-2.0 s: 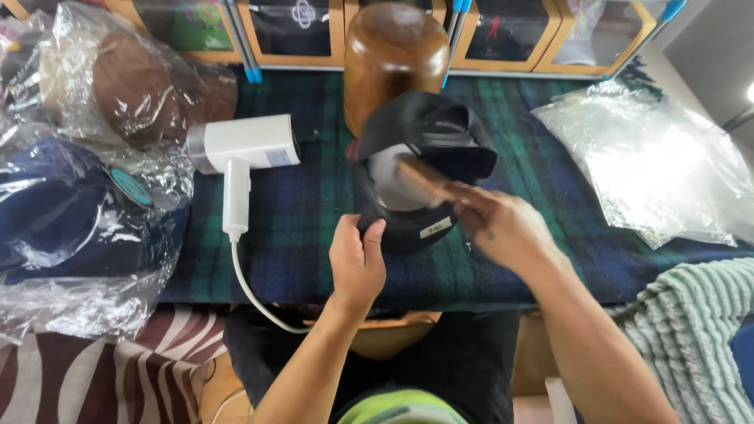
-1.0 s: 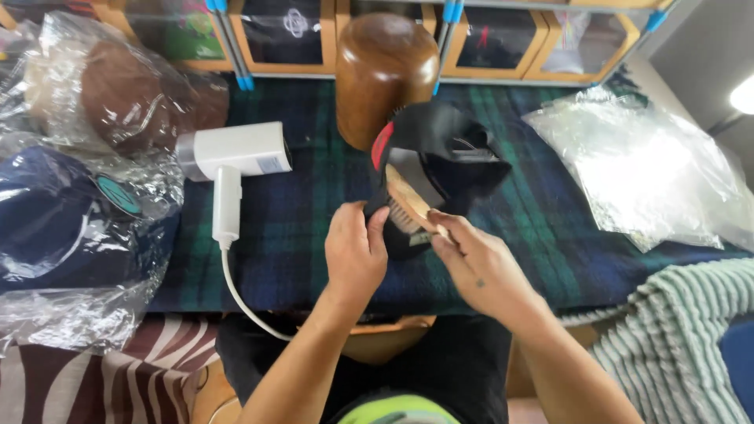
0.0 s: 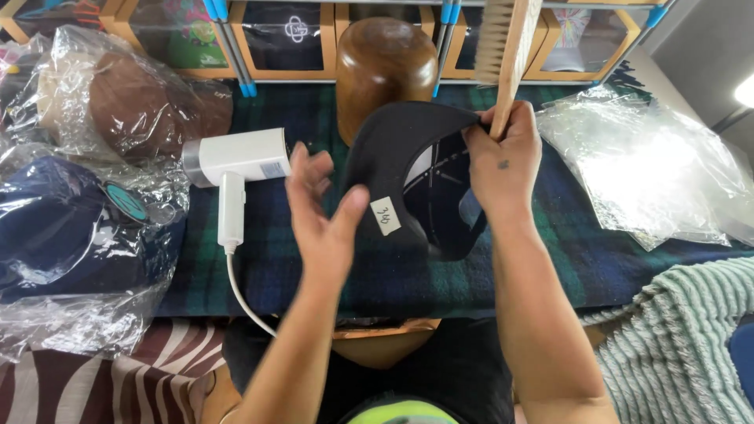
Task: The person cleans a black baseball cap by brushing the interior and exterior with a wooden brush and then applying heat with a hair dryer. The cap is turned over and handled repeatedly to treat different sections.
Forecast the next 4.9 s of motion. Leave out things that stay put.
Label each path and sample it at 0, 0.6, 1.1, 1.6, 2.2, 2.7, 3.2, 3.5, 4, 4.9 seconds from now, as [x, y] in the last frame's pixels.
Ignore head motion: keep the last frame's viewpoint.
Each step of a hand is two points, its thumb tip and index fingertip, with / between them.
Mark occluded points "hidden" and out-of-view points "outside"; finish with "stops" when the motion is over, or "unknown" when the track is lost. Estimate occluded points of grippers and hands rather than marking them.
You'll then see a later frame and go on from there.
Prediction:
black baseball cap: [418, 174] [371, 151] [378, 155] [416, 136] [429, 134] [405, 150] [426, 157] [432, 153] [385, 157] [381, 169]
wooden brush: [509, 59] [441, 174] [429, 173] [417, 211] [399, 231] [410, 222] [433, 164] [395, 236] [412, 196] [421, 182]
left hand: [364, 192]/[298, 149] [315, 164]/[329, 165] [319, 178]/[321, 167] [378, 120]/[379, 125] [397, 138]/[398, 148] [406, 94]/[391, 124] [442, 109]/[417, 121] [425, 103]/[417, 130] [341, 189]/[348, 181] [335, 193]/[329, 178]
right hand: [474, 130]/[488, 125] [464, 218]/[463, 183] [442, 226]/[441, 193] [449, 250]/[431, 223] [408, 250]/[397, 228] [456, 247]/[430, 229] [464, 189]/[441, 172] [428, 258]/[410, 236] [429, 226]/[434, 207] [432, 230]/[437, 208]

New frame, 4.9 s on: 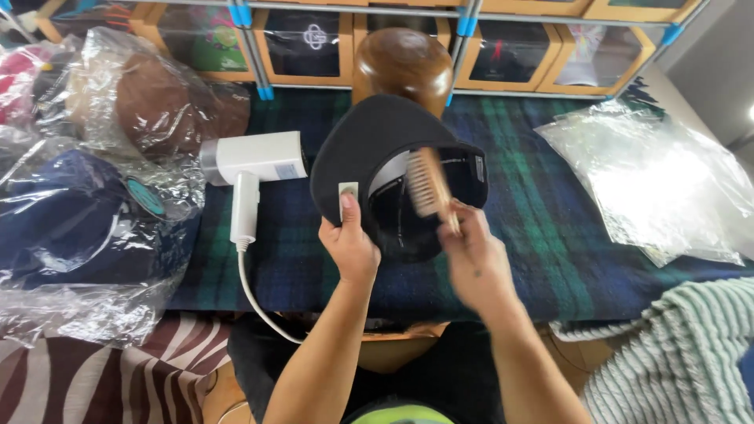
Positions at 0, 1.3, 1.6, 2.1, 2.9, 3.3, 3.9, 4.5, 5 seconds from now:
black baseball cap: [395, 174] [440, 124] [428, 145] [427, 151] [425, 123] [410, 168] [401, 173] [425, 161] [425, 172]
wooden brush: [434, 188] [428, 199] [415, 193] [418, 204] [444, 224] [528, 80] [485, 133] [446, 156] [420, 197]
left hand: [348, 196]/[344, 181] [396, 147]/[402, 151] [379, 165]/[388, 163] [428, 104]/[411, 121] [382, 107]/[385, 116] [351, 197]/[348, 186] [354, 187]/[349, 191] [365, 210]/[359, 209] [376, 207]/[364, 206]
right hand: [443, 236]/[449, 215] [439, 226]/[431, 213] [432, 237]/[421, 222] [452, 235]/[445, 227] [481, 263]/[459, 229] [498, 141]/[517, 134] [489, 191]/[501, 176] [461, 186]/[462, 187] [441, 223]/[437, 216]

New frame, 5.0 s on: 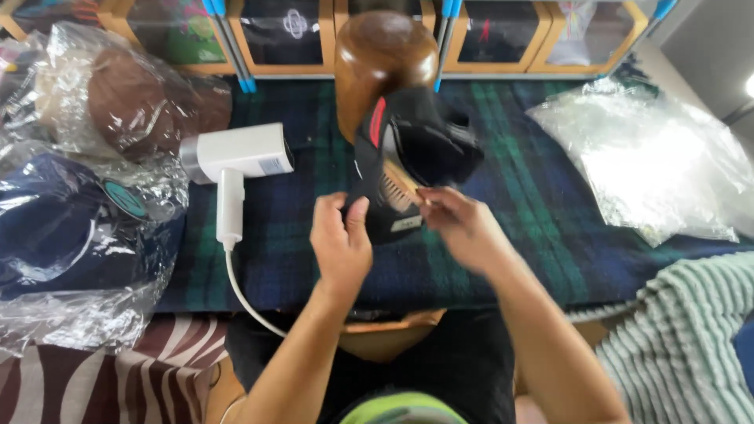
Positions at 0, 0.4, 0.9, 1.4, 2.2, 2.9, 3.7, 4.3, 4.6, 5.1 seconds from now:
black baseball cap: [410, 163] [410, 187] [417, 173] [420, 156] [410, 193] [387, 160] [425, 173] [390, 201] [408, 210] [424, 192]
wooden brush: [406, 188] [423, 181] [421, 178] [472, 151] [445, 205] [412, 219] [407, 214] [500, 169] [430, 92] [361, 212]
left hand: [361, 201]/[349, 201] [354, 186]/[340, 182] [372, 155]/[357, 149] [364, 165]/[354, 160] [367, 209]/[358, 199] [357, 101]/[344, 110] [399, 136]/[399, 147] [365, 160]/[363, 145] [366, 133]/[364, 109] [365, 236]/[352, 211]
right hand: [430, 214]/[425, 206] [446, 207]/[442, 209] [431, 203]/[433, 194] [479, 159]/[470, 163] [459, 202]/[441, 192] [441, 262]/[436, 238] [429, 227]/[414, 224] [473, 212]/[505, 207] [438, 156]/[461, 142] [404, 233]/[413, 244]

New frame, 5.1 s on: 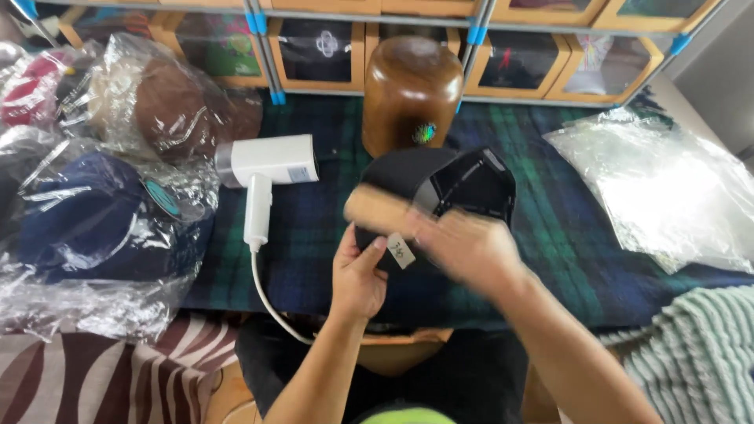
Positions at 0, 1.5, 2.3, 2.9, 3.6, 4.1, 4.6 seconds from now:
black baseball cap: [442, 200] [414, 202] [412, 217] [416, 72] [423, 97] [420, 159] [417, 160]
wooden brush: [386, 212] [521, 181] stops
left hand: [383, 239]/[371, 215] [404, 287]/[432, 276] [367, 176]/[363, 164] [377, 27]/[377, 6] [359, 45]/[373, 59] [349, 107]/[346, 81] [356, 103]/[370, 80]
right hand: [425, 235]/[432, 247] [491, 193]/[484, 177] [463, 176]/[451, 165] [452, 22]/[451, 5] [460, 82]/[455, 72] [465, 129]/[459, 118] [469, 110]/[463, 105]

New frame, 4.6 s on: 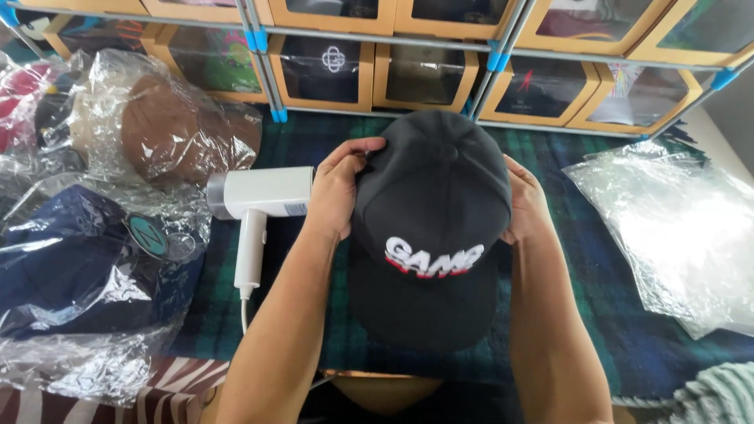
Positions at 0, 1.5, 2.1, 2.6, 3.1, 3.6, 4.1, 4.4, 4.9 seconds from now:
black baseball cap: [430, 226] [433, 223] [429, 222] [430, 231] [422, 247] [418, 252] [420, 239] [421, 241] [422, 251]
left hand: [365, 166]/[382, 140] [365, 118]/[380, 125] [377, 167]/[386, 151] [357, 252]/[353, 221] [345, 240]/[338, 219] [370, 151]/[384, 170] [369, 142]/[376, 150] [371, 145]/[382, 166] [361, 270]/[349, 241]
right hand: [491, 169]/[484, 164] [462, 132]/[455, 112] [452, 166]/[449, 149] [515, 240]/[494, 227] [504, 252]/[502, 241] [478, 157]/[457, 180] [477, 152]/[460, 181] [480, 153]/[460, 185] [481, 267]/[486, 241]

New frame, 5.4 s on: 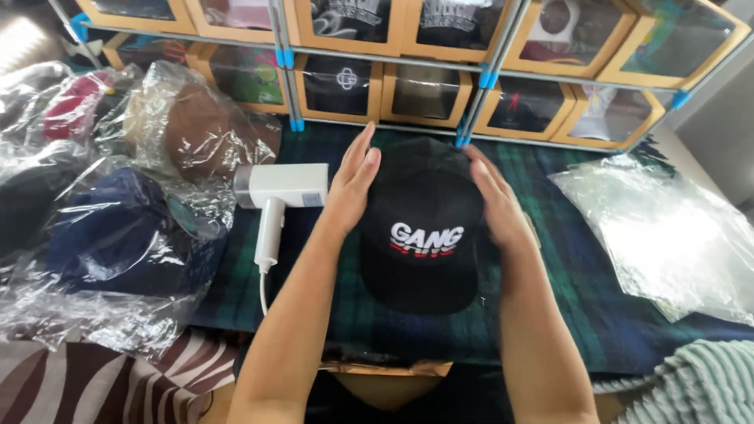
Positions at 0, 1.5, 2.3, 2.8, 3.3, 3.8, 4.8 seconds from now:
wooden brush: hidden [389, 165] [495, 225] [504, 217] [497, 193] [501, 164] [472, 88]
left hand: [377, 149]/[372, 123] [377, 269]/[372, 241] [381, 183]/[373, 155] [375, 190]/[367, 163] [376, 185]/[368, 157] [377, 188]/[370, 162] [371, 188]/[365, 162]
right hand: [471, 168]/[461, 151] [440, 188]/[414, 177] [506, 256]/[503, 244] [513, 262]/[519, 241] [508, 224]/[504, 212] [517, 202]/[510, 188] [491, 213]/[482, 206]

